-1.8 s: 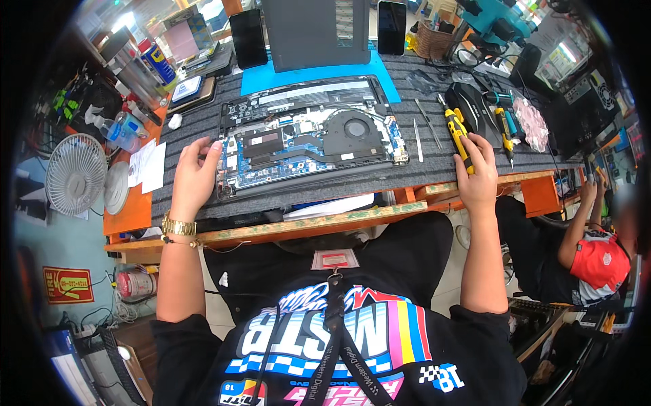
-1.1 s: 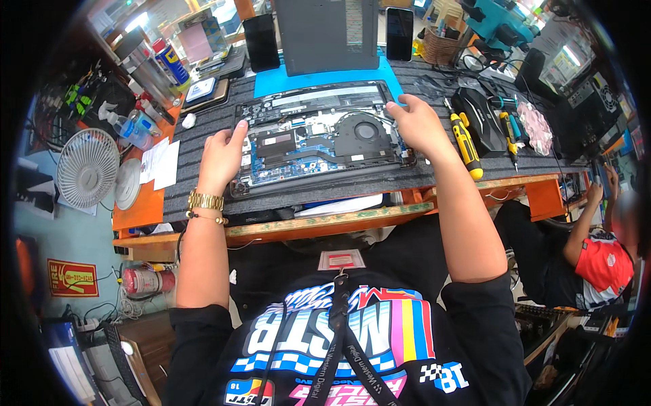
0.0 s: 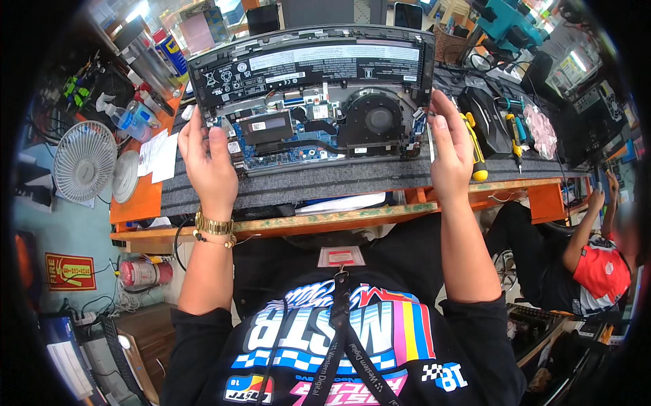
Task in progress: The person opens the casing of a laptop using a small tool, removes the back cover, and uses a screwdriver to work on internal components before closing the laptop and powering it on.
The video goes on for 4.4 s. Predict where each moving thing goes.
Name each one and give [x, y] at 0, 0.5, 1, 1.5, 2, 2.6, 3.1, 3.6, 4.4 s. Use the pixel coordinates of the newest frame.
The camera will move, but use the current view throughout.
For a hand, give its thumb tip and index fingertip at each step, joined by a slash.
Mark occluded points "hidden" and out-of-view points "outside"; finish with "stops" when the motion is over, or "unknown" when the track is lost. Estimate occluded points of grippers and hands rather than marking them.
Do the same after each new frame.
grey Lenovo laptop with back cover removed: [313, 98] [314, 107] [315, 115] [317, 125] [319, 128] [321, 132] [319, 129] [320, 126] [338, 123]
left hand: [218, 127]/[199, 106] [208, 152]/[188, 123] [187, 163]/[185, 137] [158, 161]/[179, 145] [165, 156]/[177, 136] [167, 165]/[180, 140] [163, 167]/[176, 138] [163, 162]/[174, 137] [250, 95]/[262, 67]
right hand: [436, 116]/[435, 93] [451, 133]/[448, 103] [451, 138]/[454, 111] [445, 131]/[457, 110] [464, 134]/[463, 121] [467, 140]/[465, 131] [468, 135]/[465, 130] [465, 128]/[463, 125] [473, 116]/[458, 120]

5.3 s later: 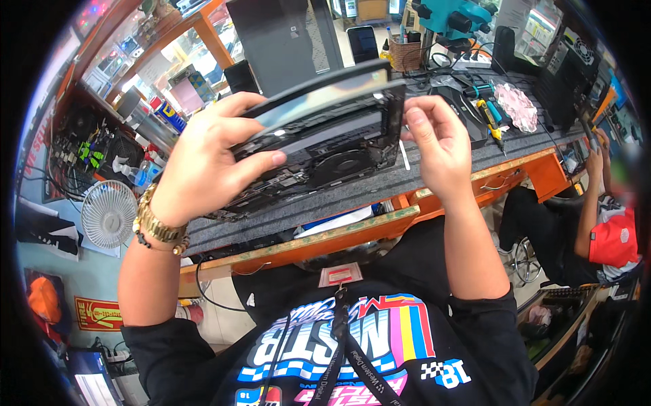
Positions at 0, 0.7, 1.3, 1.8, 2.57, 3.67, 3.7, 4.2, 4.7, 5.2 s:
grey Lenovo laptop with back cover removed: [310, 145] [277, 126] [296, 157] [286, 161] [265, 169] [249, 228] [249, 229] [239, 240] [238, 249] [239, 246]
left hand: [272, 159]/[262, 137] [190, 169]/[194, 142] [206, 205]/[212, 174] [202, 209]/[207, 177] [200, 184]/[217, 160] [221, 220]/[243, 205] [222, 221]/[243, 206] [238, 228]/[249, 213] [282, 232]/[287, 213] [258, 232]/[269, 215]
right hand: [407, 109]/[404, 113] [305, 100]/[287, 109] [257, 216]/[251, 212] [279, 192]/[271, 188] [251, 175]/[244, 170] [234, 209]/[247, 225] [234, 209]/[247, 226] [232, 215]/[257, 234] [226, 221]/[257, 234] [229, 217]/[261, 230]

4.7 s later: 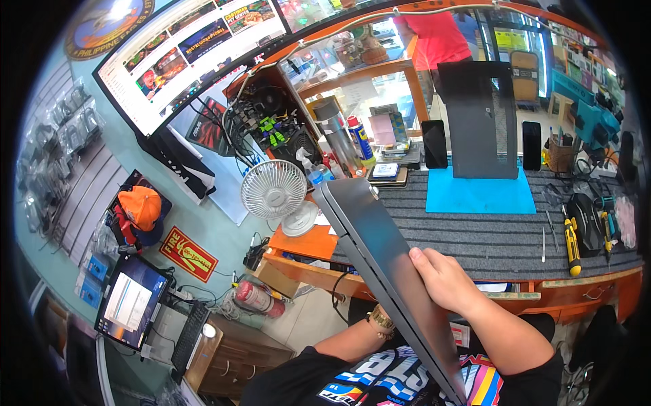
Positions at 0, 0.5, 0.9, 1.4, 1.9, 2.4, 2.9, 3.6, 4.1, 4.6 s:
grey Lenovo laptop with back cover removed: [392, 276] [396, 275] [398, 272] [404, 269] [409, 262] [407, 263] [409, 263] [412, 262] [420, 258] [426, 256]
left hand: [427, 279]/[437, 265] [410, 271]/[425, 261] [422, 275]/[427, 258] [407, 272]/[415, 257] [405, 273]/[413, 260] [411, 274]/[417, 263] [410, 273]/[415, 264] [407, 270]/[409, 263] [402, 266]/[402, 260] [389, 261]/[396, 258]
right hand: [414, 249]/[421, 271] [419, 248]/[425, 269] [425, 243]/[431, 265] [438, 236]/[446, 258] [448, 230]/[458, 251] [444, 231]/[455, 252] [446, 231]/[456, 251] [454, 229]/[466, 252] [465, 224]/[479, 248] [480, 220]/[496, 243]

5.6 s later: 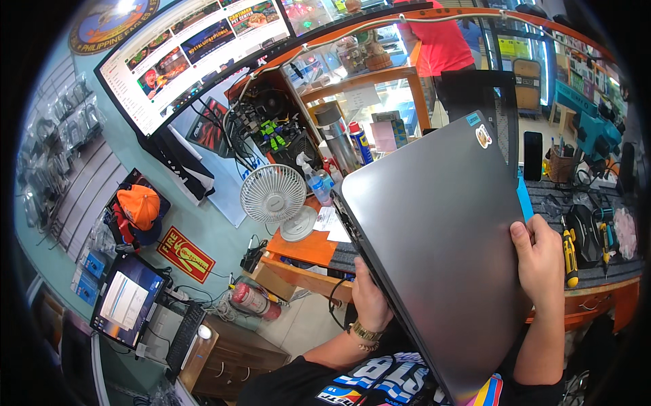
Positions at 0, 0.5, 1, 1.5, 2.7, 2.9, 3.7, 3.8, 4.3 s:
grey Lenovo laptop with back cover removed: [439, 254] [432, 244] [444, 215] [470, 208] [508, 209] [511, 215] [516, 224] [516, 225] [527, 261]
left hand: [355, 261]/[385, 257] [356, 255]/[385, 249] [351, 234]/[376, 236] [408, 230]/[412, 222] [436, 273]/[429, 258] [432, 279]/[423, 251] [443, 287]/[440, 266] [443, 287]/[440, 267] [455, 302]/[454, 287]
right hand: [510, 222]/[531, 246] [503, 211]/[521, 233] [490, 166]/[494, 182] [488, 160]/[489, 172] [607, 128]/[547, 106] [596, 147]/[547, 134] [602, 166]/[558, 152] [601, 167]/[557, 152] [627, 219]/[589, 195]

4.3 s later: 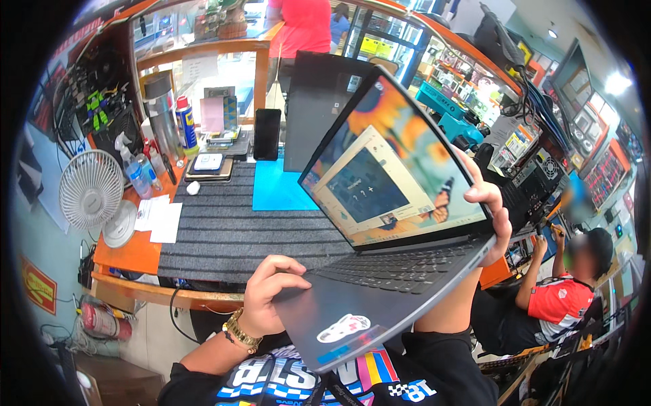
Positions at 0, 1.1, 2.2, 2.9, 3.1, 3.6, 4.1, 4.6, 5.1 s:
grey Lenovo laptop with back cover removed: [392, 254] [396, 270] stops
left hand: [310, 298]/[304, 284] [316, 311]/[310, 292] [316, 308]/[308, 290] [316, 310]/[315, 295] stops
right hand: [511, 216]/[470, 194] [520, 231]/[493, 226] [517, 230]/[491, 223] [516, 233]/[497, 214] [516, 232]/[498, 214] [517, 230]/[499, 211] [517, 227]/[492, 220] [518, 229]/[495, 214] [517, 227]/[494, 213]

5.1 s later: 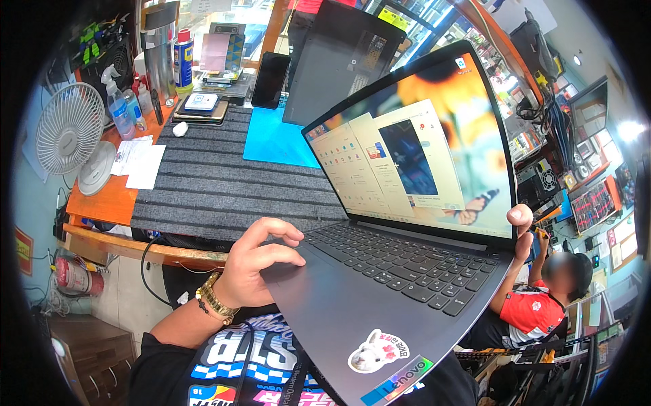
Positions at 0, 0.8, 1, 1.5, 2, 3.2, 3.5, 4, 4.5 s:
grey Lenovo laptop with back cover removed: [403, 248] [402, 247] [402, 246] [401, 245] [394, 190] [402, 141] [414, 140] [430, 157] [432, 158]
left hand: [303, 278]/[301, 263] [304, 280]/[301, 259] [305, 280]/[300, 259] [303, 279]/[299, 257] [280, 220]/[272, 201] [421, 135]/[456, 96] [420, 129]/[453, 100] stops
right hand: [529, 229]/[510, 208] [530, 227]/[508, 213] [530, 229]/[509, 212] [531, 231]/[512, 211] [530, 194]/[484, 149] [479, 136]/[459, 95] [477, 138]/[461, 95] stops

